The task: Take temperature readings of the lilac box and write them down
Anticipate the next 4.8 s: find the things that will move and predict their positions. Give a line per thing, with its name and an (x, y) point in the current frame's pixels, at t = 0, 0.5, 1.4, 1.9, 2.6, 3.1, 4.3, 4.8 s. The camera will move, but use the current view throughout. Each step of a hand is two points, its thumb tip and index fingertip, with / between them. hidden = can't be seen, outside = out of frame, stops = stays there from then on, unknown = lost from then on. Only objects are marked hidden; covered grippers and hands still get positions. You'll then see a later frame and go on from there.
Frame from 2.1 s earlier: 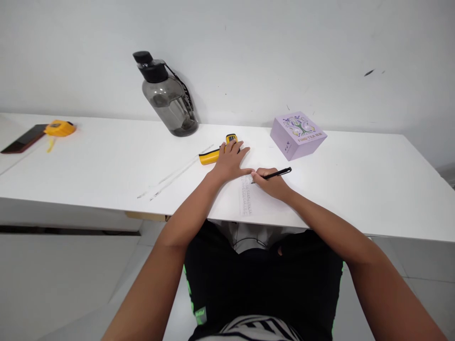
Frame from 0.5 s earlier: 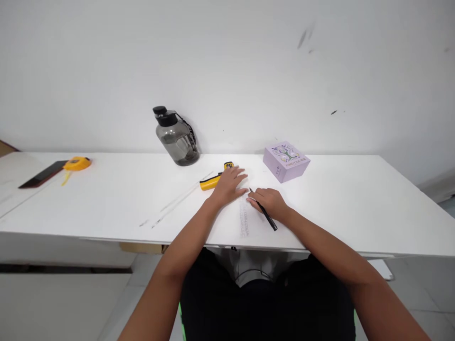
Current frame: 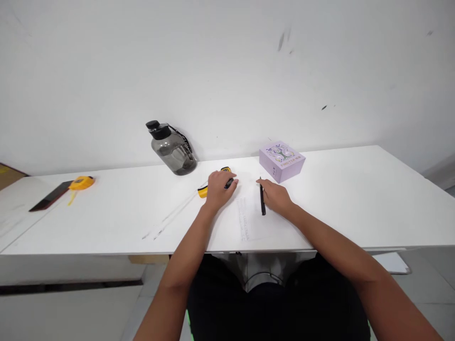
lilac box: (282, 161) (282, 161) (285, 154) (275, 155) (266, 159) (266, 160) (265, 162) (264, 158)
yellow infrared thermometer: (223, 175) (222, 181) (224, 175) (226, 169) (246, 179) (242, 179) stops
left hand: (237, 181)/(235, 177) (225, 189)/(220, 177) (228, 180)/(222, 173) (234, 177)/(229, 177) (244, 191)/(243, 177) (243, 189)/(241, 179) stops
right hand: (264, 190)/(256, 183) (268, 178)/(266, 169) (288, 163)/(305, 154) (300, 160)/(280, 165) (288, 161)/(272, 165) stops

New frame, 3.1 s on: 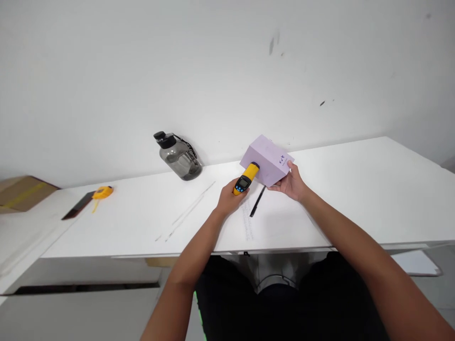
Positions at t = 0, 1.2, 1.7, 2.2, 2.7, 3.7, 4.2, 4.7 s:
lilac box: (267, 160) (267, 162) (265, 159) (266, 159) (266, 159) (265, 160) (278, 147) (286, 158)
yellow infrared thermometer: (245, 180) (245, 180) (245, 177) (246, 178) (246, 177) (247, 177) (234, 173) (238, 177)
left hand: (247, 190)/(245, 180) (246, 190)/(243, 183) (246, 190)/(244, 183) (246, 190)/(244, 182) (247, 190)/(244, 181) (248, 190)/(245, 180) (238, 183)/(231, 176) (241, 184)/(235, 181)
right hand: (287, 160)/(273, 165) (287, 160)/(273, 165) (288, 159)/(273, 165) (288, 160)/(273, 164) (288, 159)/(273, 163) (287, 160)/(272, 165) (291, 161)/(298, 147) (284, 173)/(301, 149)

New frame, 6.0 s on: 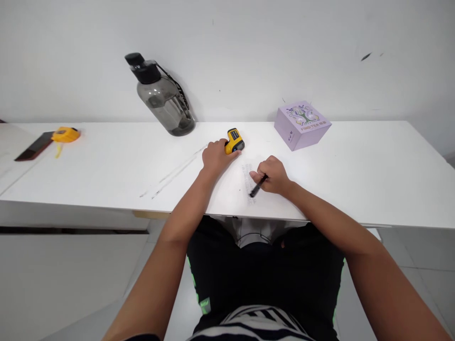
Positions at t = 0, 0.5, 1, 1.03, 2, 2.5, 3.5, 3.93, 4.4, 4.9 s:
black pen: (259, 185) (271, 167) (269, 163) (269, 163) (269, 164) (270, 163) (271, 162) (273, 163) (264, 170) (265, 162)
right hand: (250, 173)/(262, 176) (250, 164)/(262, 173) (251, 164)/(260, 173) (251, 164)/(261, 173) (251, 165)/(263, 173) (252, 164)/(263, 173) (252, 165)/(263, 173) (252, 161)/(260, 171) (257, 161)/(251, 156) (270, 157)/(264, 149)

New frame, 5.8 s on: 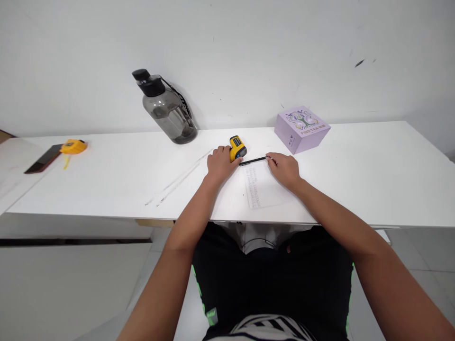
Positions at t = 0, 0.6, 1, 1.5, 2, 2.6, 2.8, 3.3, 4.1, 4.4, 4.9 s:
lilac box: (301, 129) (301, 129) (301, 129) (301, 129) (301, 129) (301, 129) (302, 127) (302, 127) (293, 120) (282, 127) (280, 128)
yellow infrared thermometer: (236, 149) (236, 149) (236, 149) (236, 150) (236, 150) (233, 151) (234, 151) (233, 147) (231, 135) (243, 138) (247, 142)
black pen: (254, 160) (260, 153) (258, 154) (262, 156) (265, 166) stops
left hand: (241, 158)/(232, 150) (240, 159)/(232, 150) (239, 159)/(233, 149) (239, 158)/(233, 150) (235, 161)/(233, 150) (237, 162)/(226, 147) (239, 162)/(227, 148) (239, 156)/(221, 140) (241, 149)/(235, 145) (248, 158)/(243, 151) (249, 161)/(246, 150)
right hand: (270, 158)/(265, 155) (274, 152)/(272, 147) (269, 156)/(268, 149) (270, 155)/(267, 150) (268, 158)/(269, 159) (272, 155)/(270, 156) (289, 141)/(290, 136) (290, 142)/(318, 122) (320, 126)/(302, 127) (307, 132)/(290, 134) (306, 130)/(288, 136)

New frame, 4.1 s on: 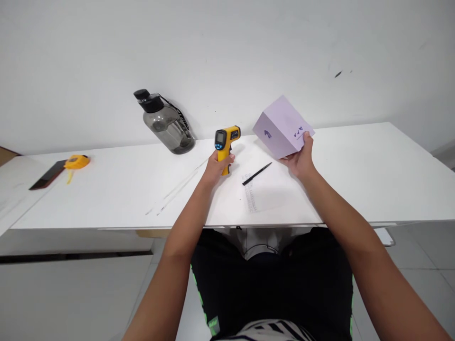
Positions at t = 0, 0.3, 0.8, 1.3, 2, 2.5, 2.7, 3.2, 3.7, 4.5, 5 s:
lilac box: (283, 127) (274, 134) (271, 134) (269, 132) (265, 137) (266, 137) (267, 136) (266, 136) (266, 136) (266, 136) (287, 119)
yellow infrared thermometer: (225, 143) (236, 146) (241, 149) (239, 147) (241, 150) (241, 150) (240, 150) (240, 151) (240, 151) (241, 152) (228, 155)
left hand: (235, 156)/(230, 153) (243, 164)/(237, 157) (244, 167)/(240, 157) (242, 165)/(238, 159) (243, 166)/(240, 159) (243, 167)/(240, 158) (242, 166)/(240, 158) (241, 167)/(238, 164) (241, 168)/(238, 165) (241, 168)/(238, 164) (234, 164)/(223, 152)
right hand: (306, 131)/(292, 132) (296, 137)/(281, 140) (294, 136)/(280, 142) (293, 135)/(275, 141) (290, 136)/(275, 143) (290, 136)/(273, 144) (290, 135)/(273, 143) (290, 135)/(273, 143) (289, 136)/(273, 144) (289, 136)/(272, 144) (301, 133)/(303, 128)

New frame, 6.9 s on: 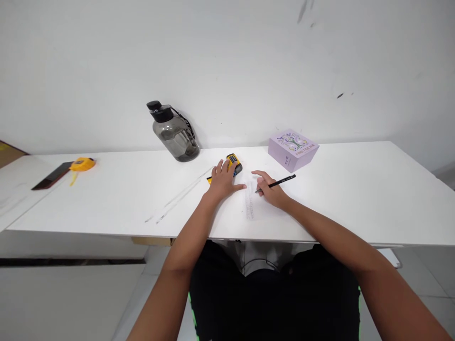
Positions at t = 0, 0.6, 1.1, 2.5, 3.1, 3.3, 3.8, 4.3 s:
black pen: (277, 183) (270, 186) (269, 186) (271, 187) (272, 185) (272, 189) (272, 188) (261, 182)
right hand: (256, 180)/(250, 176) (251, 187)/(255, 195) (251, 188)/(257, 196) (252, 188)/(262, 195) (252, 187)/(258, 196) (251, 184)/(255, 190) (251, 184)/(254, 190) (273, 175)/(267, 165)

